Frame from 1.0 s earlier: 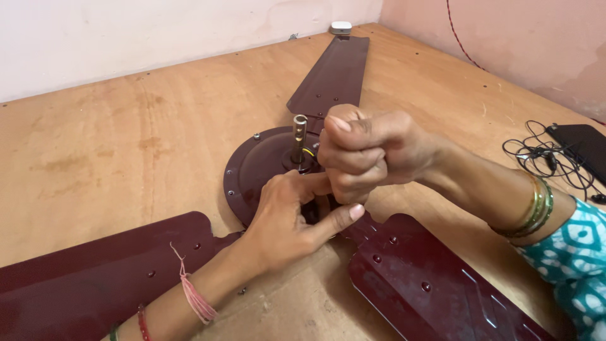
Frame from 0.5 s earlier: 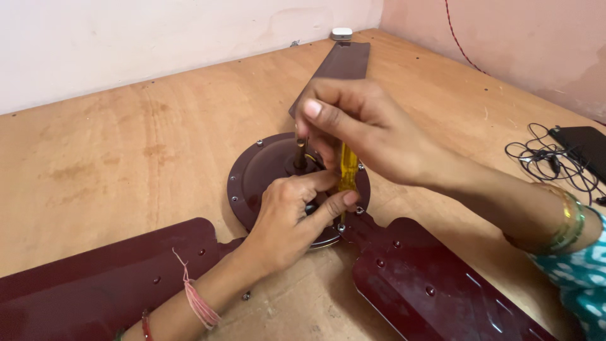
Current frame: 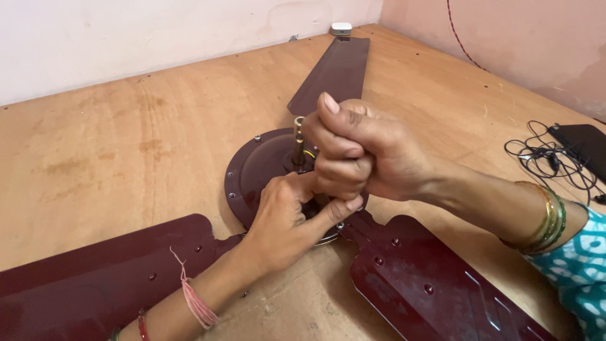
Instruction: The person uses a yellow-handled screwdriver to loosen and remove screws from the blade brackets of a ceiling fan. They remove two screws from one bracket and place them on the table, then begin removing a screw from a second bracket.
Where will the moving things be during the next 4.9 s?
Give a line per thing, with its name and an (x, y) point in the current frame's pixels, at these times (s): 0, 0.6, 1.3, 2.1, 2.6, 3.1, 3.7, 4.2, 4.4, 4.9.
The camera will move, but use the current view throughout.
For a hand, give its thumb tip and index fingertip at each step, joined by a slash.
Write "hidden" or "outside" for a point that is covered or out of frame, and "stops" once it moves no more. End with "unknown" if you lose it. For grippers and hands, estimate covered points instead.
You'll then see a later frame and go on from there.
yellow-handled screwdriver: (347, 176) (346, 177) (346, 171) (352, 164) (333, 168) (346, 170) (348, 169) (353, 195) hidden hidden
left hand: (356, 201)/(348, 196) (352, 190)/(355, 193) (353, 192)/(357, 185) (347, 181)/(342, 161) (336, 197)/(341, 164) (340, 196)/(349, 167) (345, 197)/(346, 175) (355, 214)/(351, 202) (354, 224)/(355, 210) (360, 224)/(356, 214)
right hand: (332, 91)/(359, 150) (327, 80)/(354, 137) (314, 118)/(349, 136) (339, 112)/(338, 126) (335, 160)/(309, 153) (343, 155)/(339, 144) (340, 148)/(337, 129) (361, 135)/(380, 170) (357, 192)/(392, 207) (357, 194)/(391, 207)

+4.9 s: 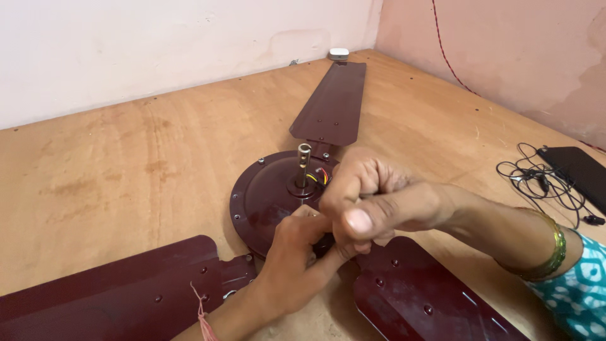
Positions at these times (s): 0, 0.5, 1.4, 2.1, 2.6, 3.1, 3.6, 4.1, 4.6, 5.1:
yellow-handled screwdriver: hidden hidden (352, 197) (351, 194) (353, 198) (356, 202) (352, 205) (319, 191) (365, 187) (393, 238)
left hand: (360, 246)/(356, 236) (355, 236)/(351, 229) (355, 216)/(356, 209) (361, 218)/(342, 208) (352, 150)/(376, 135) (375, 170)/(385, 150) (378, 185)/(353, 168) (335, 161)/(313, 152) (354, 207)/(356, 169) (356, 220)/(369, 202)
right hand: (357, 222)/(389, 232) (308, 180)/(298, 213) (325, 167)/(337, 154) (353, 250)/(350, 231) (346, 243)/(347, 244) (352, 240)/(344, 235) (354, 240)/(349, 237) (357, 233)/(348, 227) (360, 230)/(359, 227) (362, 233)/(361, 224)

